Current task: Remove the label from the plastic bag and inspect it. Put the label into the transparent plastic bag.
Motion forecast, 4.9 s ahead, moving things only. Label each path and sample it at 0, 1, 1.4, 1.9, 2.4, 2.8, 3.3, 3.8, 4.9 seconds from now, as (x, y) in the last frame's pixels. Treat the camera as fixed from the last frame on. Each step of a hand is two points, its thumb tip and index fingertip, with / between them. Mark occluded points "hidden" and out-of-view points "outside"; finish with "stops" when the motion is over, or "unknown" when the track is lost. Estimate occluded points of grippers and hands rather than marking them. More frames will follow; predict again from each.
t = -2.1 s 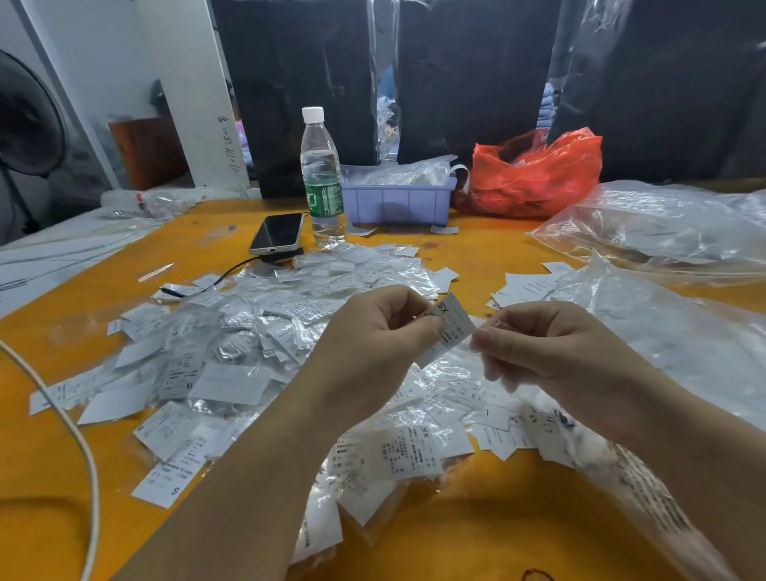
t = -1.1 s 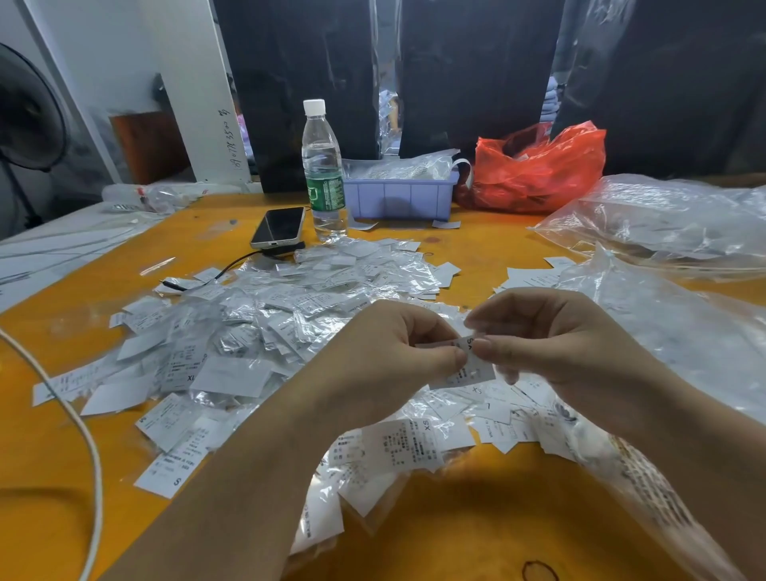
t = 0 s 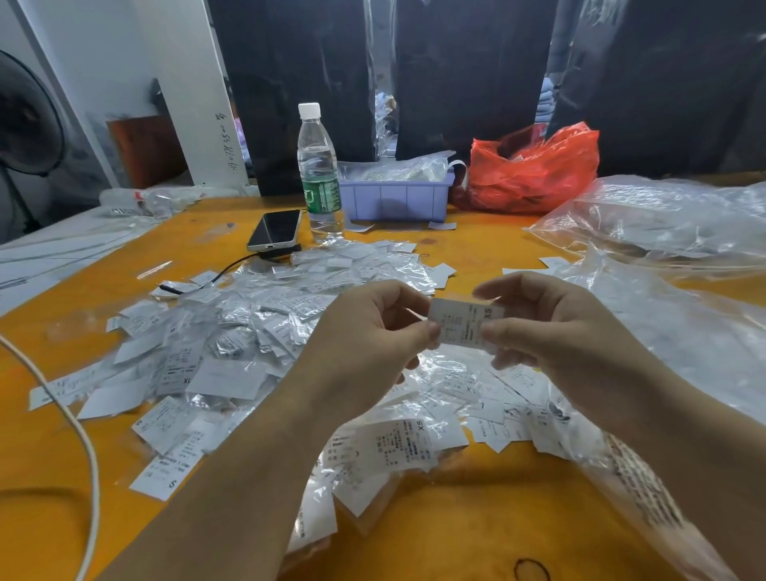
white XS size label: (463, 323) (488, 350) (469, 351) (445, 356) (451, 390) hidden hidden hidden hidden
small clear plastic sleeve: (463, 323) (486, 349) (466, 350) (442, 354) (448, 390) hidden hidden hidden hidden
left hand: (437, 325)/(442, 319) (452, 341)/(460, 350) (430, 335)/(441, 336) (416, 313)/(432, 337) (446, 366)/(430, 315) (419, 366)/(434, 338) (459, 380)/(468, 349) (519, 409)/(494, 365) (451, 336)/(468, 353)
right hand: (473, 336)/(468, 302) (462, 362)/(453, 319) (471, 356)/(454, 323) (462, 363)/(453, 329) (477, 393)/(458, 358) (489, 384)/(458, 340) (498, 363)/(465, 347) (472, 340)/(463, 338) (450, 317)/(431, 294)

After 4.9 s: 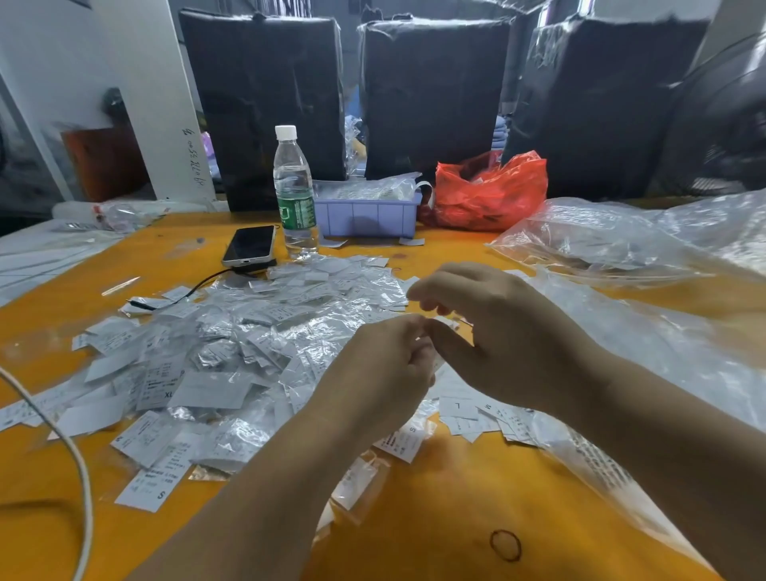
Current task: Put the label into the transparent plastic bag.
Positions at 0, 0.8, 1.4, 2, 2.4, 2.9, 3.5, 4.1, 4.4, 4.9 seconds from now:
white printed label: hidden (446, 358) (465, 377) (468, 377) (452, 357) (448, 344) (452, 357) (433, 333) (440, 339) (466, 356)
large clear bag with printed warning: (658, 374) (669, 436) (679, 444) (638, 361) stops
left hand: (428, 340)/(444, 354) (435, 351)/(450, 364) (458, 367)/(470, 386) (459, 370)/(469, 388) (445, 350)/(464, 342) (442, 329)/(449, 351) (456, 339)/(462, 359) (426, 320)/(438, 334) (435, 328)/(447, 340) (462, 345)/(468, 364)
right hand: (428, 322)/(410, 302) (572, 350)/(537, 370) (589, 396)/(568, 402) (533, 361)/(530, 343) (488, 321)/(470, 302) (467, 337)/(455, 304) (466, 344)/(458, 310) (478, 352)/(473, 355) (515, 362)/(514, 335) (466, 335)/(471, 352)

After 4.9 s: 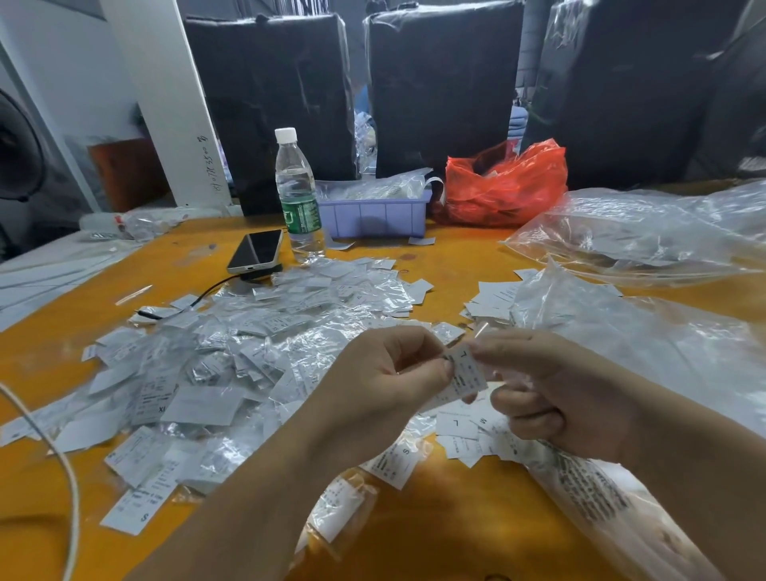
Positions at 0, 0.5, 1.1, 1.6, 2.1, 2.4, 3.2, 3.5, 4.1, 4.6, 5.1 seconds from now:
white printed label: (458, 376) (379, 331) (394, 329) (408, 327) (422, 343) (416, 338) (423, 347) (429, 355) (433, 365) (430, 359) (429, 360)
small clear plastic sleeve: (485, 341) (442, 339) (443, 335) (458, 326) (466, 318) (465, 318) (459, 328) (465, 328) (462, 343) (460, 352) (463, 349)
left hand: (454, 364)/(461, 383) (384, 324)/(391, 297) (439, 350)/(440, 369) (417, 335)/(415, 295) (415, 333)/(432, 345) (411, 329)/(421, 345) (420, 336)/(432, 351) (428, 344)/(440, 356) (436, 356)/(444, 368) (430, 352)/(440, 358) (433, 351)/(442, 356)
right hand: (458, 353)/(464, 371) (475, 359)/(455, 341) (459, 364)/(446, 364) (483, 333)/(478, 344) (490, 320)/(503, 338) (487, 316)/(489, 342) (473, 340)/(475, 356) (475, 342)/(472, 356) (464, 363)/(458, 360) (474, 384)/(447, 369) (476, 379)/(450, 365)

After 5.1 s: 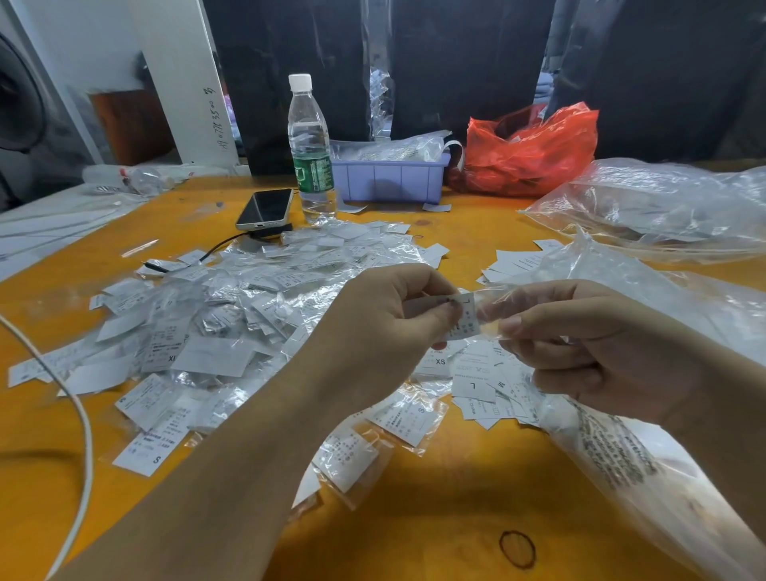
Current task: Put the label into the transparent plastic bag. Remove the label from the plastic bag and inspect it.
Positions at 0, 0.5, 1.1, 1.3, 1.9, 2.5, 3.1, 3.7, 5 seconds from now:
white printed label: (452, 317) (458, 316) (468, 323) (470, 313) (485, 300) (499, 302) (491, 303) (467, 307) hidden
small clear plastic sleeve: (492, 305) (488, 308) (482, 313) (477, 310) (485, 300) (496, 302) (489, 302) (462, 306) hidden
left hand: (457, 308)/(467, 313) (465, 303)/(472, 313) (465, 306)/(461, 312) (448, 305)/(449, 316) (460, 299)/(461, 310) (476, 302)/(475, 315) (474, 299)/(461, 316) (455, 303)/(440, 313) (409, 339)/(408, 300)
right hand: (504, 338)/(477, 322) (488, 342)/(485, 344) (496, 320)/(495, 337) (492, 318)/(497, 335) (488, 318)/(473, 313) (494, 315)/(473, 306) (487, 320)/(467, 311) (496, 318)/(494, 312) (461, 385)/(457, 369)

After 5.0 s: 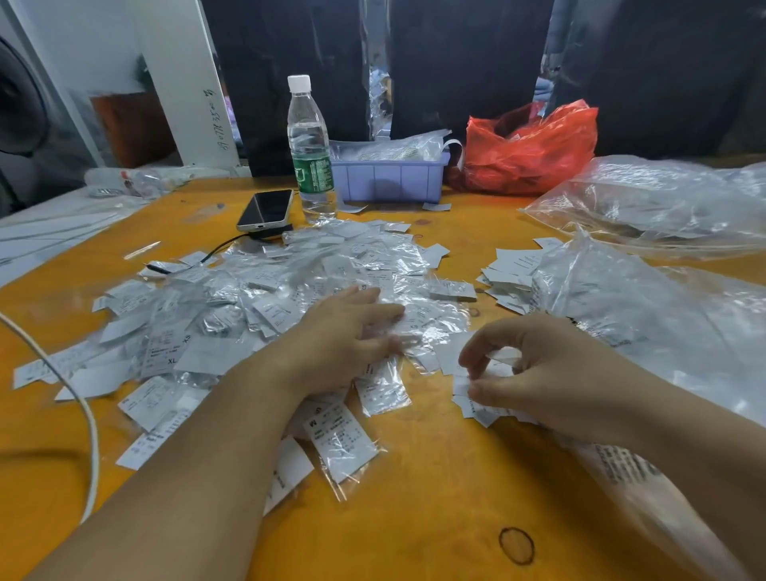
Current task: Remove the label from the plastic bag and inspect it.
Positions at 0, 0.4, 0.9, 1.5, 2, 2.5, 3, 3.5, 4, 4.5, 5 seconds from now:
small clear plastic sleeve: hidden hidden hidden hidden hidden (377, 380) (377, 380) (377, 380) (409, 360) (493, 336) (483, 322)
heap of bagged white labels: (262, 320) (263, 315) (265, 316) (263, 314) (265, 311) (268, 306) (270, 306) (271, 307) (265, 311) stops
left hand: (409, 338)/(409, 299) (418, 354)/(420, 320) (413, 327)/(433, 307) (421, 319)/(407, 275) (404, 348)/(371, 329) (384, 368)/(353, 342) (338, 428)/(337, 375) (367, 378)/(349, 354) (407, 333)/(404, 335) (495, 407)/(485, 368) (490, 375)/(473, 351)
right hand: (461, 384)/(457, 368) (465, 386)/(458, 370) (459, 387)/(448, 366) (456, 391)/(447, 372) (454, 390)/(448, 373) (455, 389)/(451, 372) (452, 388)/(449, 372) (457, 385)/(453, 369) (469, 365)/(457, 341) (493, 346)/(466, 316) (482, 335)/(482, 318)

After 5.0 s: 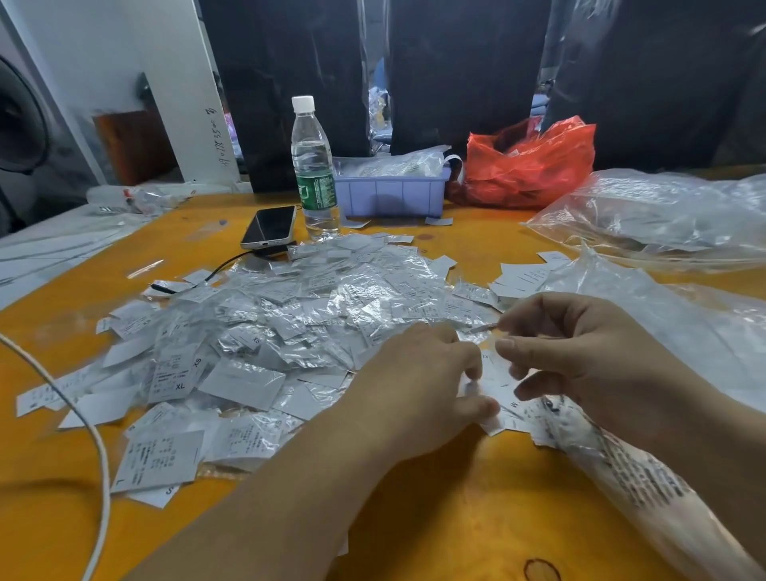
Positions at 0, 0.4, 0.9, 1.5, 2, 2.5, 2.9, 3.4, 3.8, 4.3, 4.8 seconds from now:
white L size label: hidden (473, 388) (463, 334) (451, 310) (434, 290) (442, 294) (449, 301) (466, 307) (473, 305) (486, 314) (493, 327)
small clear plastic sleeve: (498, 344) (495, 342) (496, 335) (494, 330) (490, 331) (493, 334) (488, 336) (496, 337) (513, 334) (508, 330) (507, 331)
left hand: (504, 396)/(484, 370) (489, 395)/(482, 362) (483, 329)/(489, 328) (455, 294)/(465, 291) (440, 281)/(445, 276) (450, 288)/(447, 283) (456, 297)/(450, 296) (472, 294)/(463, 304) (486, 322)/(475, 306) (482, 300)/(498, 317) (480, 314)/(486, 325)
right hand: (496, 357)/(495, 338) (488, 358)/(489, 348) (498, 355)/(499, 353) (502, 359)/(493, 341) (498, 360)/(497, 355) (490, 353)/(500, 348) (481, 365)/(488, 354) (489, 381)/(472, 349) (492, 375)/(483, 318) (482, 366)/(487, 320) (480, 367)/(486, 324)

